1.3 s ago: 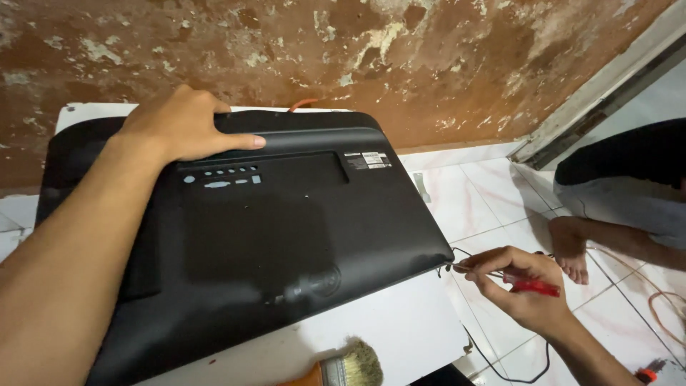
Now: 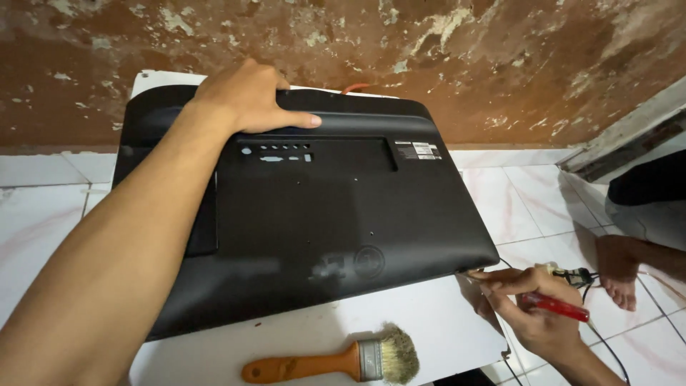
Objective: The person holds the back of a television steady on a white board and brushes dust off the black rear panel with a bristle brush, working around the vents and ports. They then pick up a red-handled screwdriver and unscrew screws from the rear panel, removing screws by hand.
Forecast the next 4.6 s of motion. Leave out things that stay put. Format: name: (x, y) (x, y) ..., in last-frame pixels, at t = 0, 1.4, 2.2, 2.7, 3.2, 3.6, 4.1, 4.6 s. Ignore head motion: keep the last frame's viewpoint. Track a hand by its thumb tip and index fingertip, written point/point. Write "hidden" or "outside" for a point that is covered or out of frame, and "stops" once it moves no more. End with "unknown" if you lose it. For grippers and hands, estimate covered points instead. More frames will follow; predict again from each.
red-handled screwdriver: (530, 298) (430, 347) (367, 343) (304, 357) (311, 346) (303, 356) (337, 348) (432, 322)
left hand: (312, 128)/(282, 89) (315, 125)/(287, 86) (317, 117)/(278, 97) (320, 116)/(279, 97) (326, 112)/(273, 104) (325, 115)/(275, 104) (323, 117)/(278, 103) (319, 118)/(283, 95)
right hand: (490, 296)/(506, 298) (375, 322)/(396, 334) (309, 313)/(331, 326) (254, 347)/(257, 345) (258, 331)/(284, 340) (258, 344)/(267, 341) (279, 328)/(292, 331) (393, 313)/(402, 314)

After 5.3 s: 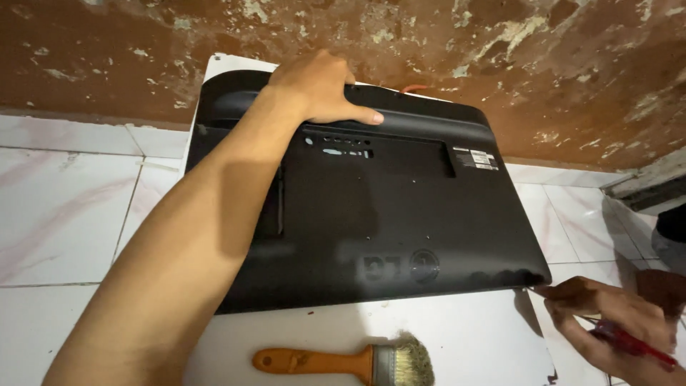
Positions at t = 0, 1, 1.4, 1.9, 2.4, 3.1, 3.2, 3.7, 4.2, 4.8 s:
red-handled screwdriver: (605, 328) (601, 329) (572, 330) (510, 336) (415, 345) (449, 197) (440, 202) (404, 189) (400, 205) (398, 198)
right hand: (557, 325)/(560, 320) (544, 314)/(563, 314) (517, 317)/(538, 317) (454, 324)/(473, 325) (362, 324)/(386, 338) (402, 211)/(415, 207) (385, 225)/(399, 217) (372, 227)/(376, 220) (363, 234)/(374, 230) (363, 239)/(378, 237)

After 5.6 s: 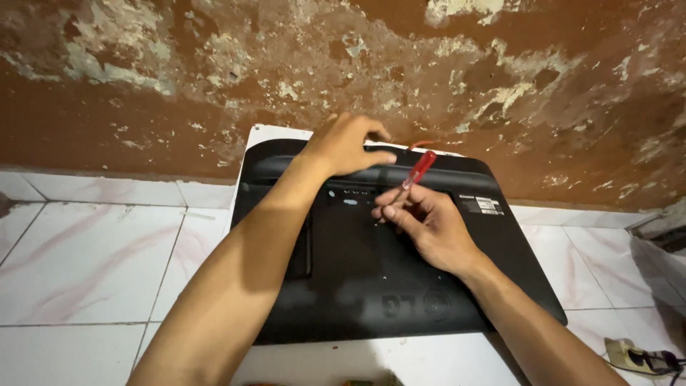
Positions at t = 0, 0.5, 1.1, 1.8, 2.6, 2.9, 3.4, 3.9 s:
red-handled screwdriver: (406, 187) (389, 186) (396, 180) (397, 188) (412, 195) (408, 190) (405, 190) (479, 186)
left hand: (388, 159)/(386, 142) (410, 146)/(411, 163) (399, 190)/(417, 176) (398, 181)/(407, 166) (413, 191)/(423, 177) (418, 188)/(427, 173) (418, 173)/(433, 164) (410, 190)/(419, 174)
right hand: (385, 212)/(379, 202) (373, 218)/(376, 212) (374, 214)/(369, 210) (383, 213)/(387, 206) (380, 220)/(391, 216) (379, 209)/(382, 215) (381, 213)/(379, 207) (454, 191)/(453, 181)

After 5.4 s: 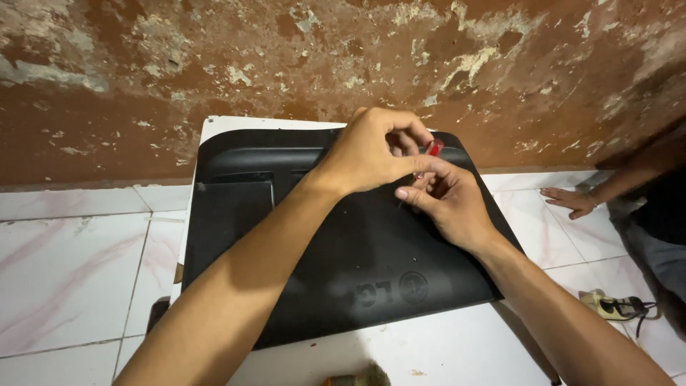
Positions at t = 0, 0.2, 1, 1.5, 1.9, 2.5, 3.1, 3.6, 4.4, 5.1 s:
red-handled screwdriver: (420, 169) (415, 167) (420, 172) (419, 173) (415, 171) (416, 174) (425, 184) (431, 206) (441, 225) (442, 228)
left hand: (433, 163)/(428, 145) (430, 157)/(430, 153) (439, 165)/(437, 158) (433, 154)/(440, 150) (433, 150)/(442, 146) (434, 159)/(445, 134) (439, 177)/(437, 158) (451, 208)/(448, 183) (454, 237)/(463, 216) (455, 234)/(462, 219)
right hand: (398, 194)/(407, 177) (398, 191)/(403, 187) (397, 192)/(406, 190) (398, 190)/(398, 187) (396, 190)/(398, 191) (399, 199)/(408, 190) (413, 211)/(417, 205) (420, 238)/(422, 226) (411, 261)/(429, 250) (417, 260)/(429, 247)

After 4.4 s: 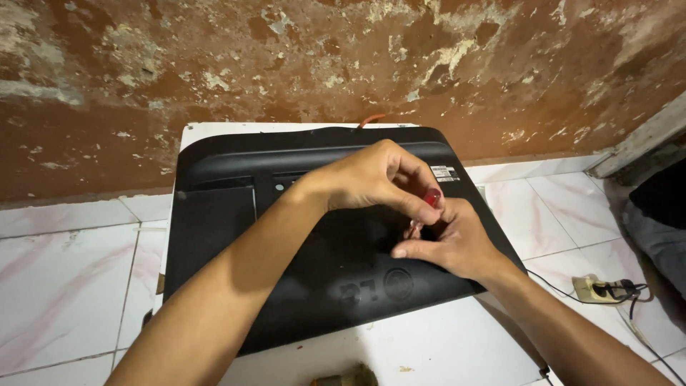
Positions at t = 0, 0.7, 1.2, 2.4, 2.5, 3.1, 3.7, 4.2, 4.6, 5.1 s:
red-handled screwdriver: (421, 218) (422, 221) (424, 217) (416, 214) (413, 214) (415, 217) (427, 221) (422, 211) (435, 192) (423, 188)
left hand: (432, 229)/(441, 207) (432, 226)/(439, 211) (430, 227)/(441, 205) (422, 215)/(438, 193) (424, 216)/(432, 197) (406, 170)/(403, 171) (376, 202)/(381, 200) (369, 184)/(381, 184) (360, 141)/(376, 111) (350, 136)/(347, 114)
right hand: (395, 256)/(413, 243) (401, 254)/(413, 241) (398, 254)/(413, 242) (404, 235)/(405, 233) (401, 241)/(407, 235) (400, 240)/(405, 234) (401, 247)/(421, 238) (410, 226)/(413, 225) (415, 193)/(410, 182) (402, 195)/(396, 191)

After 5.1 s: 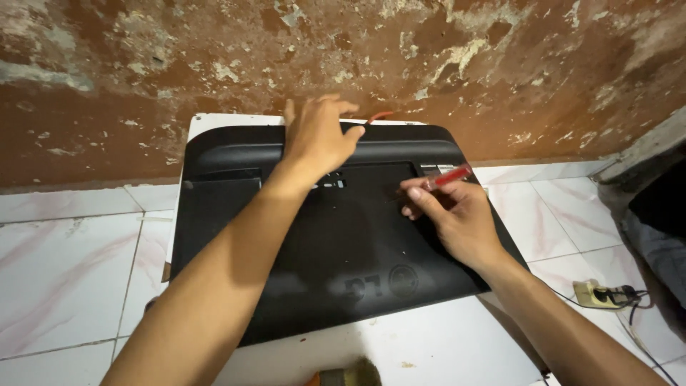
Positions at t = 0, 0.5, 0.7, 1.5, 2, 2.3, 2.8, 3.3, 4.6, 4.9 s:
red-handled screwdriver: (431, 184) (394, 171) (401, 179) (374, 123) (370, 145) (369, 150) (342, 158) (317, 167) (317, 173) (312, 170)
left hand: (359, 131)/(357, 109) (328, 120)/(323, 121) (321, 115)/(318, 122) (323, 119)/(318, 123) (322, 126)/(320, 124) (323, 125)/(321, 123) (310, 92)/(310, 95) (276, 66)/(281, 73) (290, 71)/(293, 75) (292, 71)/(295, 76)
right hand: (410, 191)/(404, 187) (384, 186)/(379, 182) (385, 194)/(400, 188) (355, 141)/(360, 129) (345, 160)/(354, 152) (347, 163)/(351, 160) (320, 170)/(320, 165) (296, 175)/(297, 173) (300, 177)/(302, 182) (293, 175)/(296, 175)

